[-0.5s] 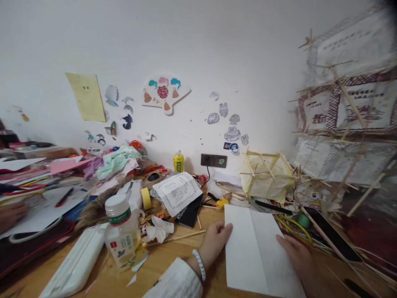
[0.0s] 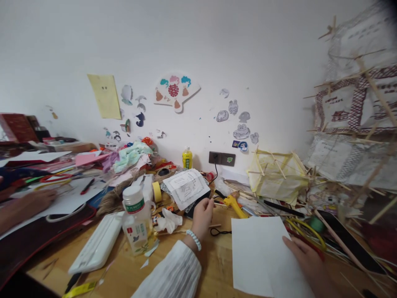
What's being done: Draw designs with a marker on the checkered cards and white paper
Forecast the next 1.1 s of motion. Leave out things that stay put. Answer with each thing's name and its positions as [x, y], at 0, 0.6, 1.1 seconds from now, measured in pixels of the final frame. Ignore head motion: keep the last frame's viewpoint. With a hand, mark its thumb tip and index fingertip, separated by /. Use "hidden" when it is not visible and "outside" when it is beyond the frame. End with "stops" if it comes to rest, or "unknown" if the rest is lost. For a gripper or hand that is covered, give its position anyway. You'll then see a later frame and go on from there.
left hand: [214, 198]/[214, 209] [217, 204]/[217, 215] [224, 211]/[222, 223]

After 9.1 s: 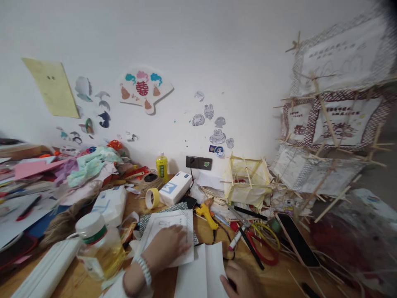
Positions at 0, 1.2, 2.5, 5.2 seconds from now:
blank white paper: [202, 273] [209, 263] stops
yellow glue gun: [206, 214] [209, 222] [207, 224] [205, 220]
left hand: [187, 242]/[186, 237] [204, 208]/[202, 202] [200, 212]/[199, 213] [200, 211]/[197, 207]
right hand: [224, 275]/[226, 285] [225, 250]/[220, 252] [224, 209]/[220, 199] [215, 189]/[213, 190]

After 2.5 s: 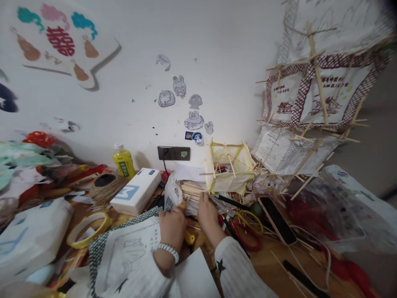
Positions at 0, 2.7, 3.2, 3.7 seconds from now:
thin plastic bag of wooden sticks: [174, 190] [180, 181] [178, 178] [179, 178]
right hand: [206, 204]/[201, 193] [195, 183]/[193, 184] [194, 178]/[192, 179] [191, 184]/[193, 182]

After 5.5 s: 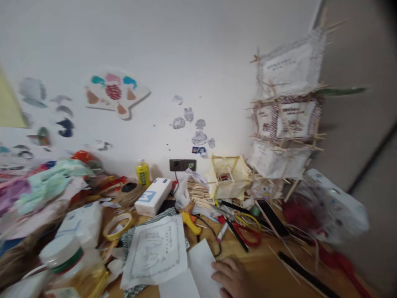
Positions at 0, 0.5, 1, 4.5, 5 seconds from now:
blank white paper: [192, 275] [208, 284] [230, 287] [245, 259] [245, 259]
white marker with red cap: [222, 231] [222, 231] [222, 231] [208, 224] [205, 221]
right hand: [219, 295]/[211, 282] [231, 293]/[221, 278] outside/[240, 280] [224, 234]/[220, 221] [234, 233]/[231, 226]

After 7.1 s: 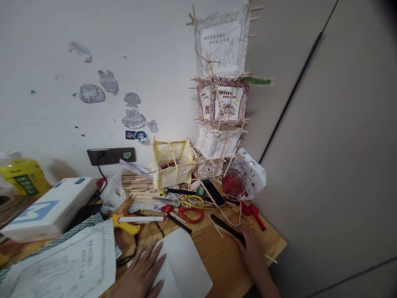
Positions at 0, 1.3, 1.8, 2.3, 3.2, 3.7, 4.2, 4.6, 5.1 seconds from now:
blank white paper: [180, 265] [180, 265] [180, 265] [180, 265] [180, 265] outside outside outside [167, 296]
thick black marker: [228, 229] [192, 248] [194, 251] [197, 255] [222, 255] [238, 255] [228, 252] [208, 251] [212, 259]
left hand: [161, 283]/[169, 257] [183, 268]/[189, 258] [182, 271]/[188, 275] [187, 279]/[187, 294] [154, 251]/[181, 252] [168, 281]/[167, 256] [166, 274]/[165, 255] [139, 284]/[153, 269] outside/[144, 297]
right hand: [239, 236]/[237, 234] [186, 249]/[185, 245] [186, 251]/[185, 250] [189, 255]/[186, 257] unknown

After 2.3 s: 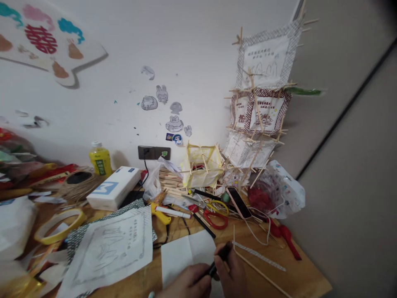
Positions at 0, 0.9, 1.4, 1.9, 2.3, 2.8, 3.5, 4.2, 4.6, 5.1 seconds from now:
blank white paper: [186, 258] [186, 258] [200, 286] [200, 284] [196, 290] [195, 286] [193, 263] stops
thick black marker: [220, 259] [248, 277] [269, 291] [256, 283] [228, 266] [230, 273] [230, 257] [201, 249] [200, 258] [199, 260]
left hand: [217, 276]/[212, 291] [188, 240]/[208, 249] [193, 274]/[192, 250] [192, 267]/[191, 249] [169, 267]/[181, 258] [162, 283]/[173, 280] outside/[183, 284] outside/[179, 279] outside/[176, 281] outside/[176, 283]

